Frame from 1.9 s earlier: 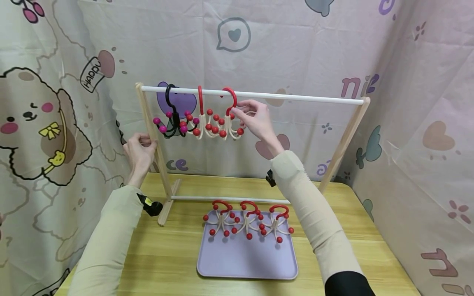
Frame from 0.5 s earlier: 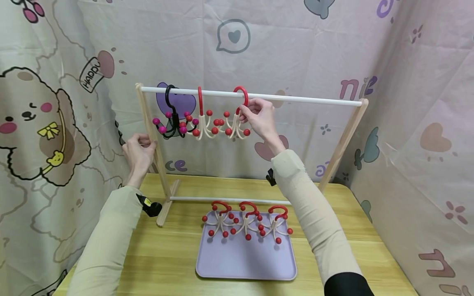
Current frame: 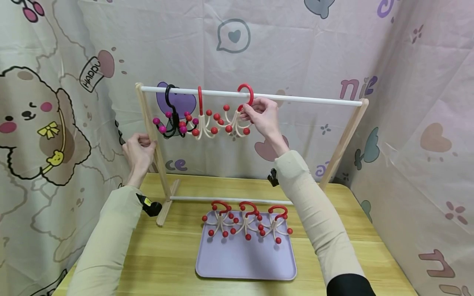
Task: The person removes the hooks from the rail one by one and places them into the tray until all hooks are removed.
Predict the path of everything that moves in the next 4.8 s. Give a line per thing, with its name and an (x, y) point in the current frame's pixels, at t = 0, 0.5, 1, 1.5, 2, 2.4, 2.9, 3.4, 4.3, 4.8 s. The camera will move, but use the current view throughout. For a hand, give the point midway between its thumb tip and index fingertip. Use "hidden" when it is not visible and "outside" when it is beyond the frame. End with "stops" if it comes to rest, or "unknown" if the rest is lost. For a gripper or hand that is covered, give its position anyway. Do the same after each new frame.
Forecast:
red and cream multi-prong hook: (236, 117) (240, 117) (246, 142) (238, 190) (221, 224) (217, 243) (215, 246) stops
right hand: (239, 105) (245, 109) (253, 136) (244, 184) (226, 221) (220, 236) (216, 239) stops

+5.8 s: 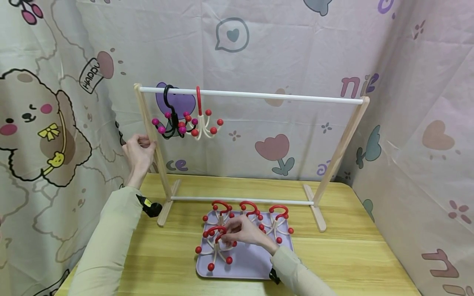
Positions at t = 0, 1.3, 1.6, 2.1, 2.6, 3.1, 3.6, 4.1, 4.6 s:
right hand: (217, 241) (221, 213) (222, 199) (220, 170) (212, 135) (197, 113) (191, 107) (193, 105) (202, 102)

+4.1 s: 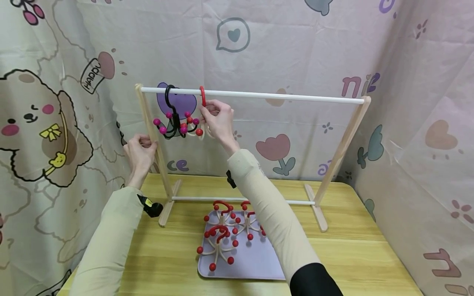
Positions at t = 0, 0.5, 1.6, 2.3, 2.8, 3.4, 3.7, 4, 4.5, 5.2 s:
red and cream multi-prong hook: (204, 120) (209, 119) (218, 113) (243, 159) (248, 211) (248, 240) (247, 242) (246, 243) (252, 241) (252, 246)
right hand: (194, 105) (204, 102) (221, 102) (249, 152) (255, 204) (252, 233) (251, 236) (250, 237) (255, 235) (253, 242)

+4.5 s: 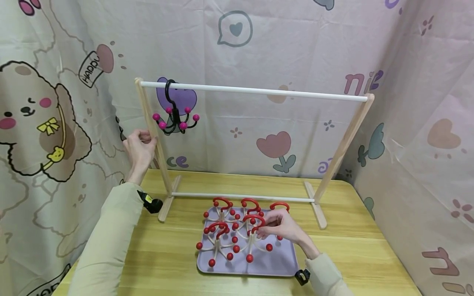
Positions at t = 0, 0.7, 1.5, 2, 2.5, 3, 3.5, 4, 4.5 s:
red and cream multi-prong hook: (252, 238) (252, 244) (251, 245) (251, 246) stops
right hand: (256, 233) (253, 239) stops

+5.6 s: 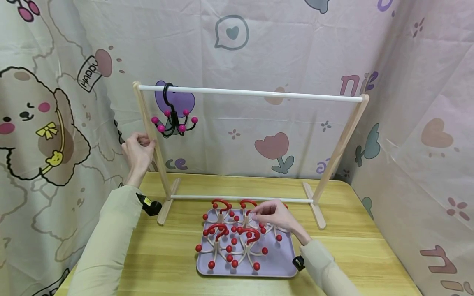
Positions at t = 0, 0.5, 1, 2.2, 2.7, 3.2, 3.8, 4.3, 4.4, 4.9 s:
black hook with pink balls: (174, 117) (174, 117) (174, 117) (174, 117) (173, 118) (172, 118) (185, 116) (189, 110) (190, 111) (212, 124)
right hand: (248, 218) (240, 187) (224, 157) (170, 108) (159, 100) (157, 101) (180, 100) (192, 97) (195, 98) (220, 116)

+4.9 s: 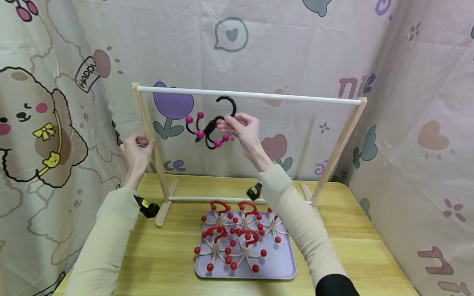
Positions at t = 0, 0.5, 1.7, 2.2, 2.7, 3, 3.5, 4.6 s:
black hook with pink balls: (211, 126) (247, 164) (286, 233) (284, 240) (283, 243) (281, 245) (279, 246) (278, 247)
right hand: (219, 117) (255, 157) (295, 229) (294, 237) (291, 238) (288, 240) (285, 242) (284, 243)

